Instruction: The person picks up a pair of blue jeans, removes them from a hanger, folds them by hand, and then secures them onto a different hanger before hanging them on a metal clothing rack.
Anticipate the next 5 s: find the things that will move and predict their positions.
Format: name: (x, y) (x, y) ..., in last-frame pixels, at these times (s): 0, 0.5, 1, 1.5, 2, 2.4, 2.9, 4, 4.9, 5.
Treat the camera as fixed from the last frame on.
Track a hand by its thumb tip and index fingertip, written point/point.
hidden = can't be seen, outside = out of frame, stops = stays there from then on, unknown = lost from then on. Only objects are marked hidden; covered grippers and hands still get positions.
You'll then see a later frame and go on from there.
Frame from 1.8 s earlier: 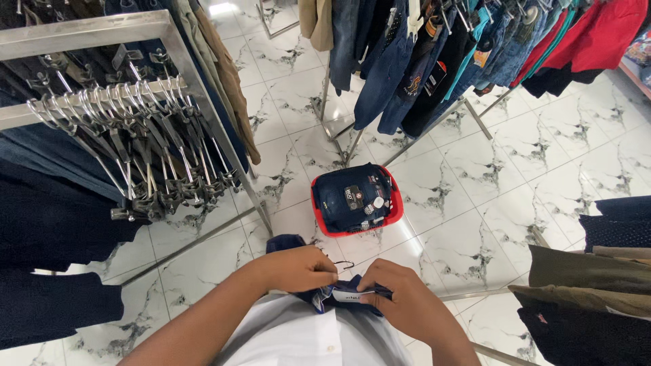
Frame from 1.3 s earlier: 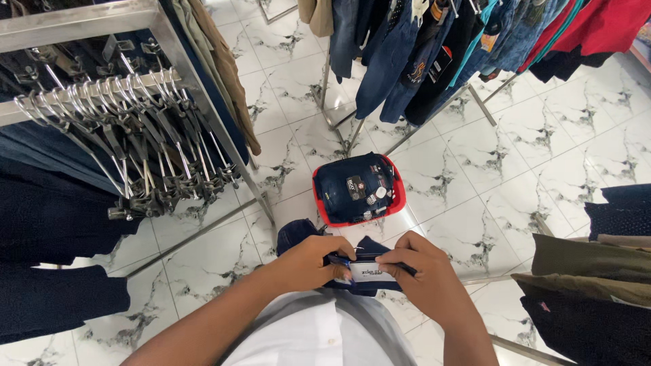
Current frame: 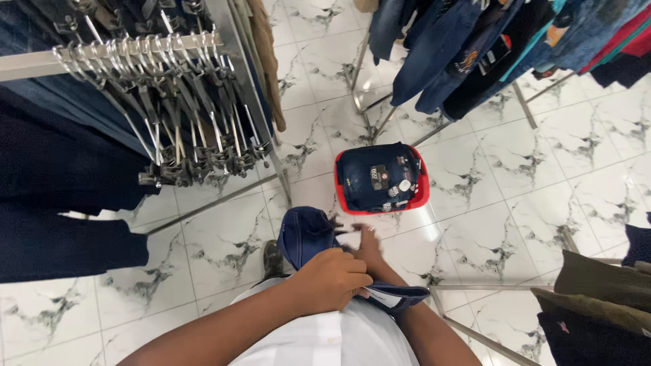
navy blue jeans with a blue tag: (317, 249) (319, 247) (285, 217) (359, 245) (304, 195) (321, 192) (337, 238) (290, 240) (333, 242) (336, 244)
metal clip hanger with black clips: (344, 232) (366, 193) (343, 214) (320, 223) (317, 216) (300, 203) (311, 196) (301, 217) (310, 201) (310, 204)
left hand: (368, 284)/(357, 290) (358, 272)/(351, 273) (361, 213)/(356, 212) (375, 221)/(370, 220) (330, 224)/(335, 207) (359, 243)/(349, 229) (350, 209)/(352, 210) (365, 222)/(368, 224) (359, 214)/(360, 200) (361, 224)/(362, 206)
right hand: (343, 244)/(353, 226) (379, 199)/(355, 195) (287, 230)/(289, 194) (282, 279)/(276, 250) (323, 246)/(326, 202) (313, 249)/(301, 225) (337, 217)/(353, 195) (380, 195)/(374, 199) (383, 214)/(394, 204) (385, 217)/(393, 221)

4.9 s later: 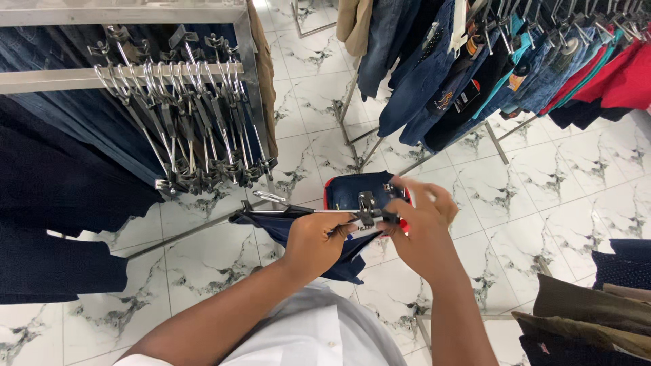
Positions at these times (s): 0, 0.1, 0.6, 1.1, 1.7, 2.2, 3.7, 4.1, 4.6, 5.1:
navy blue jeans with a blue tag: (331, 249) (334, 250) (367, 258) (383, 251) (387, 239) (372, 231) (297, 255) (245, 278) outside outside
metal clip hanger with black clips: (310, 210) (311, 212) (371, 223) (402, 219) (413, 224) (379, 201) (316, 215) (271, 225) (247, 286) (188, 318)
left hand: (355, 224)/(355, 211) (356, 233)/(358, 216) (293, 203)/(303, 190) (316, 197)/(310, 210) (313, 163)/(316, 174) (291, 171)/(294, 180) (279, 215)/(286, 226) (224, 259)/(237, 270) outside outside
right hand: (377, 221)/(386, 213) (379, 224)/(386, 228) (457, 240)/(455, 244) (499, 269)/(502, 272) (511, 280)/(522, 297) (488, 260)/(488, 264) (342, 235)/(345, 210) (281, 233)/(279, 201) (232, 309)/(236, 297) (150, 360)/(154, 348)

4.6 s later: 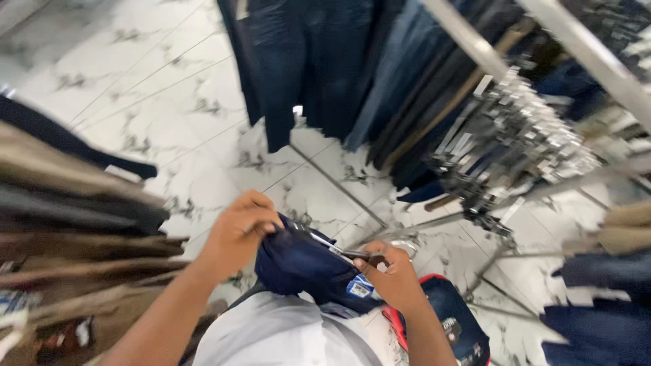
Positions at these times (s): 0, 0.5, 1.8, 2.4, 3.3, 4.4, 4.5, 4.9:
navy blue jeans with a blue tag: (305, 269) (250, 206) (228, 109) (305, 52) outside (323, 5) (323, 15) (322, 14)
metal clip hanger with black clips: (351, 255) (300, 213) (275, 79) (336, 33) outside outside stops
left hand: (274, 226)/(281, 230) (228, 164)/(225, 167) (187, 46)/(211, 41) outside outside outside outside outside
right hand: (355, 259)/(358, 255) (296, 215)/(306, 214) (276, 73)/(283, 70) (339, 32)/(346, 28) outside (387, 7)/outside (377, 19)/(395, 8) (382, 17)/(387, 21)

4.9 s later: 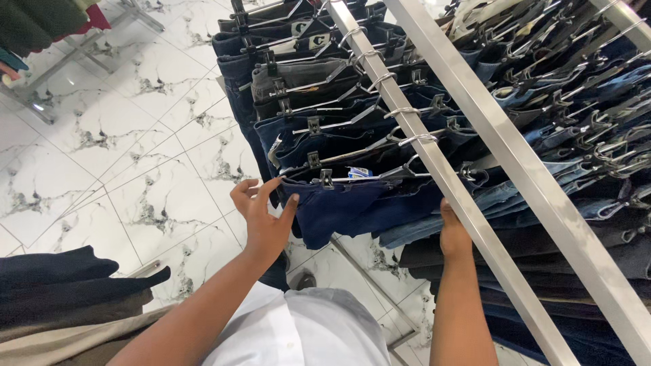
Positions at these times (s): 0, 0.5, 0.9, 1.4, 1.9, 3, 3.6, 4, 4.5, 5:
navy blue jeans with a blue tag: (364, 206) (372, 211) (368, 212) (359, 202) (343, 209) (334, 228) (327, 253) (323, 277) (321, 294) (312, 305)
left hand: (293, 195)/(278, 181) (309, 197)/(298, 193) (293, 181)/(292, 175) (295, 196)/(298, 205) (296, 198)/(294, 188) (282, 243)/(288, 253) (275, 293)/(274, 316) (280, 348)/(286, 353) (283, 360)/(291, 344) (259, 361)/(277, 339)
right hand: (445, 198)/(450, 192) (453, 208)/(445, 221) (463, 217)/(456, 216) (349, 217)/(356, 211) (326, 247)/(331, 226) (338, 253)/(340, 255) (341, 305)/(341, 301) (338, 352)/(335, 343) outside/(326, 363) outside

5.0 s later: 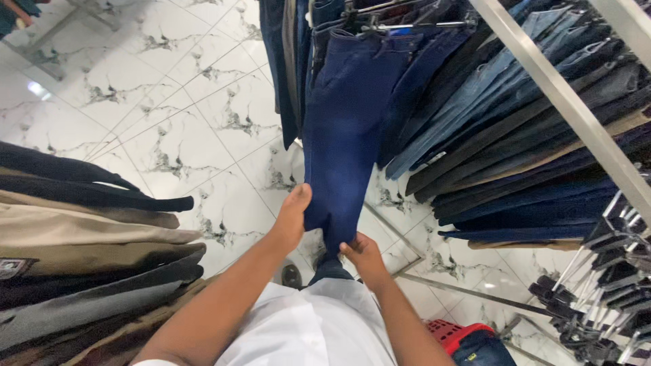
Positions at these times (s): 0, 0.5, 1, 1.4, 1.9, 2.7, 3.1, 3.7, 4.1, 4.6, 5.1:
navy blue jeans with a blue tag: (354, 122) (360, 129) (339, 124) (350, 137) (340, 133) (390, 72) (400, 58) (399, 92) (412, 110) (396, 126) (404, 125)
left hand: (308, 182)/(317, 185) (312, 205)/(315, 212) (302, 187)/(305, 188) (307, 205)/(313, 218) (290, 203)/(296, 213) (357, 136)/(364, 130) (379, 80)/(365, 46) (400, 112)/(376, 120) (386, 118)/(376, 130) (378, 153)/(368, 149) (370, 144)/(368, 160)
right hand: (339, 241)/(343, 234) (366, 216)/(362, 224) (332, 238)/(333, 236) (366, 215)/(358, 215) (340, 224)/(343, 233) (409, 157)/(405, 155) (447, 62)/(476, 56) (450, 102)/(443, 109) (465, 115)/(455, 134) (403, 171)/(400, 174) (413, 183)/(411, 185)

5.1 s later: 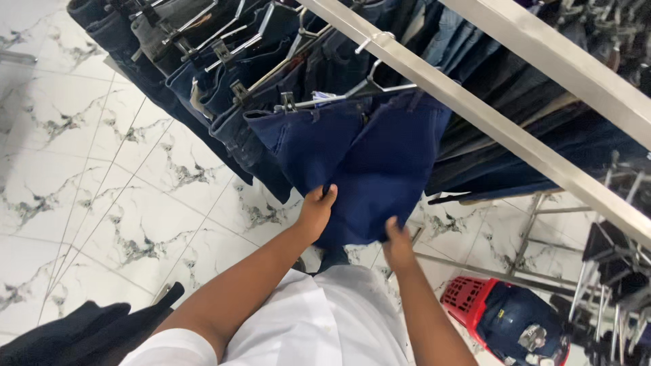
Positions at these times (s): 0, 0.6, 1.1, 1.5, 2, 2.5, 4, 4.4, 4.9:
navy blue jeans with a blue tag: (356, 163) (359, 167) (365, 173) (362, 177) (351, 173) (354, 170) (350, 136) (325, 126) (295, 102)
metal clip hanger with black clips: (361, 89) (361, 89) (361, 89) (361, 89) (361, 89) (361, 89) (371, 90) (350, 74) (319, 54)
left hand: (330, 185)/(334, 199) (325, 199)/(329, 219) (335, 209)/(333, 232) (335, 229)/(341, 225) (320, 206)/(333, 203) (328, 216)/(339, 219) (300, 137)/(296, 116) (302, 146)/(301, 140) (255, 119)/(255, 111)
right hand: (389, 214)/(387, 209) (385, 243)/(386, 238) (410, 227)/(403, 234) (379, 246)/(377, 250) (352, 256)/(353, 251) (391, 240)/(383, 237) (396, 140)/(415, 108) (361, 62)/(346, 61) (324, 38)/(310, 34)

